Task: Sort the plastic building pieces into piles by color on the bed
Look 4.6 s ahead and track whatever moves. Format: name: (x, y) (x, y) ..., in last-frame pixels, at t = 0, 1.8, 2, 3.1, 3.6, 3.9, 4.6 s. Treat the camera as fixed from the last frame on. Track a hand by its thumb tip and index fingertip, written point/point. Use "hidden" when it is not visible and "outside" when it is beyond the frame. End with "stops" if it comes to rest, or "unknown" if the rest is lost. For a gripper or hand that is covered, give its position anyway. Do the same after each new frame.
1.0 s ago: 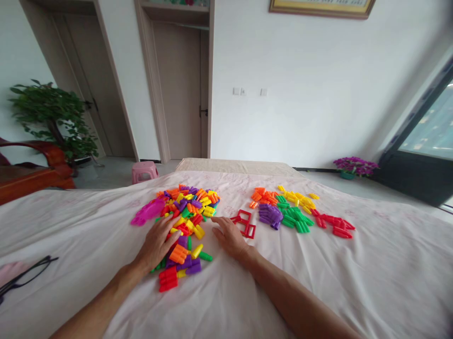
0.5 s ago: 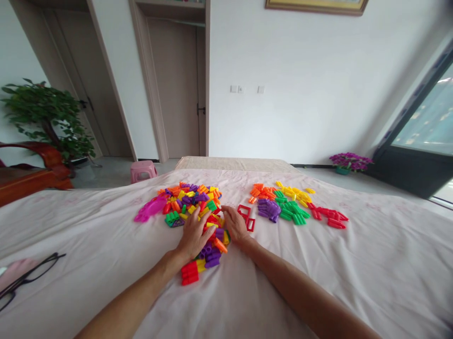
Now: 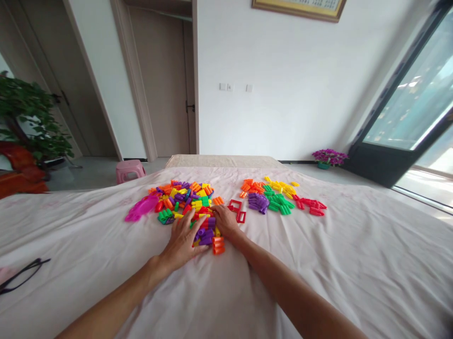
small orange block: (218, 202) (218, 202) (218, 202) (218, 202) (220, 203) (244, 187) hidden
purple double-tube block: (207, 237) (209, 247) stops
left hand: (206, 244)/(205, 217) (165, 218)/(166, 211) (166, 218)/(168, 211) (166, 220)/(168, 211) (166, 219)/(168, 210) (150, 213)/(146, 203) (153, 218)/(152, 210)
right hand: (215, 212)/(210, 210) (279, 189)/(277, 184) (250, 194)/(246, 191) (237, 194)/(232, 189) (221, 207)/(218, 200) (243, 188)/(242, 179) (209, 211)/(205, 206)

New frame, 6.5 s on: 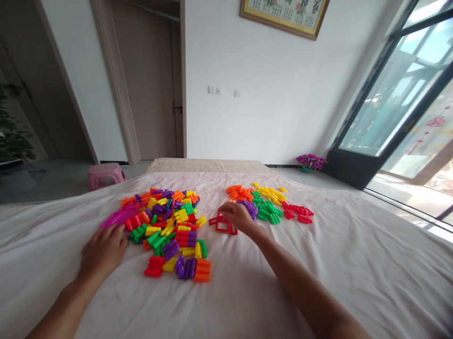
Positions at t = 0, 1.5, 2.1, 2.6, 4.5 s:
right hand: (224, 213)/(218, 211) (247, 200)/(244, 196) (245, 201)/(240, 196) (240, 212)/(235, 209) (254, 201)/(251, 208)

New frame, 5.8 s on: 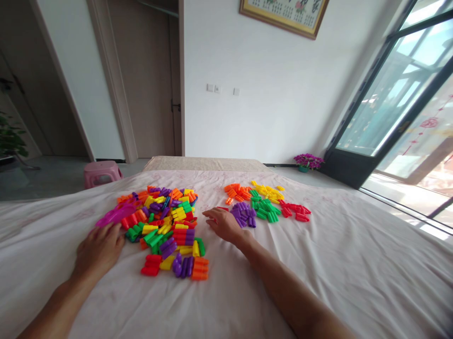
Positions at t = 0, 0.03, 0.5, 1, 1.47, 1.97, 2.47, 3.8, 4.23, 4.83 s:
green peg: (202, 247) (202, 247) (202, 247) (202, 247) (202, 247) (201, 246) (203, 240) (244, 208) (244, 211) (245, 215)
green peg: hidden hidden hidden hidden hidden hidden hidden (201, 236) (201, 236) (208, 224)
right hand: (209, 220)/(203, 214) (206, 223)/(200, 215) (196, 229)/(194, 226) (239, 197)/(240, 193) (222, 206)/(219, 202) (204, 254)/(195, 241) (204, 252)/(204, 241) (244, 207)/(243, 208) (228, 210)/(226, 213) (209, 227)/(208, 225)

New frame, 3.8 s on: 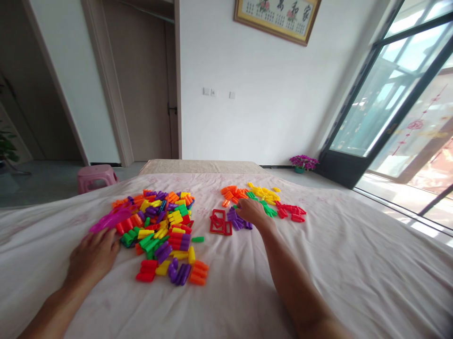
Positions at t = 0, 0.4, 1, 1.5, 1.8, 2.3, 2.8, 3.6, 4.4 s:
green peg: (240, 210) (241, 213) (242, 217) (242, 217) (241, 217) (253, 201) hidden hidden hidden
green peg: (198, 239) (198, 239) (204, 227) (255, 200) hidden hidden hidden hidden hidden
purple triple-tube block: (185, 242) (185, 242) (185, 242) (185, 242) (185, 242) (185, 242) (185, 242) (190, 232) (193, 226)
red triple-tube block: (175, 241) (175, 241) (175, 241) (175, 241) (175, 241) (175, 241) (175, 241) (178, 231) (163, 243)
right hand: (240, 209)/(239, 210) (224, 213)/(223, 215) (206, 230)/(205, 228) (254, 201)/(254, 198) (244, 216)/(245, 215) (254, 202)/(253, 200) (207, 226)/(206, 227) (192, 232)/(192, 231) (193, 224)/(197, 222)

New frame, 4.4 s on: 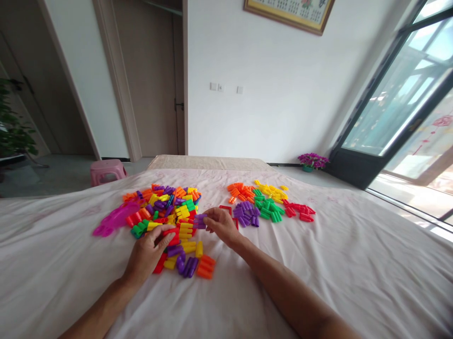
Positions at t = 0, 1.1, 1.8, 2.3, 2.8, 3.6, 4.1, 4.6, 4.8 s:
purple triple-tube block: (200, 221) (252, 204) hidden hidden hidden hidden hidden hidden hidden
purple double-tube block: (190, 267) (190, 267) (190, 267) (190, 269) (188, 255) (247, 205) hidden hidden hidden
left hand: (172, 233)/(173, 229) (132, 227)/(132, 219) stops
right hand: (201, 219)/(204, 218) (254, 199)/(252, 200) (208, 238)/(205, 232) (195, 273)/(189, 259) (190, 259)/(190, 255) (250, 202)/(248, 207) (215, 247)/(210, 242) (207, 282)/(202, 260) (206, 273)/(201, 258)

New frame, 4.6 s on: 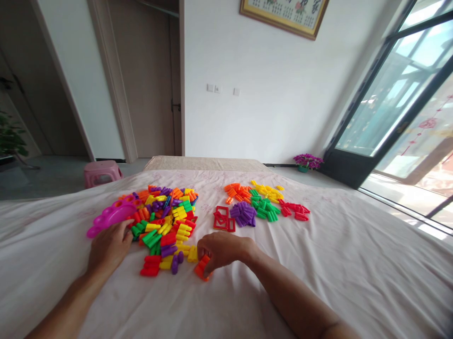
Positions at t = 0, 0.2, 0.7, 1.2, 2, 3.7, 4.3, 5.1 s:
orange triple-tube block: (203, 267) (203, 263) (235, 195) hidden hidden hidden hidden hidden
yellow double-tube block: (193, 253) (193, 253) (193, 253) (193, 253) (196, 253) (261, 193) hidden hidden
right hand: (204, 282)/(199, 260) (203, 274)/(198, 258) (236, 201)/(236, 193) (226, 211)/(219, 207) (195, 266)/(194, 251) (252, 196)/(254, 192) (221, 214)/(213, 210) (198, 242)/(192, 242)

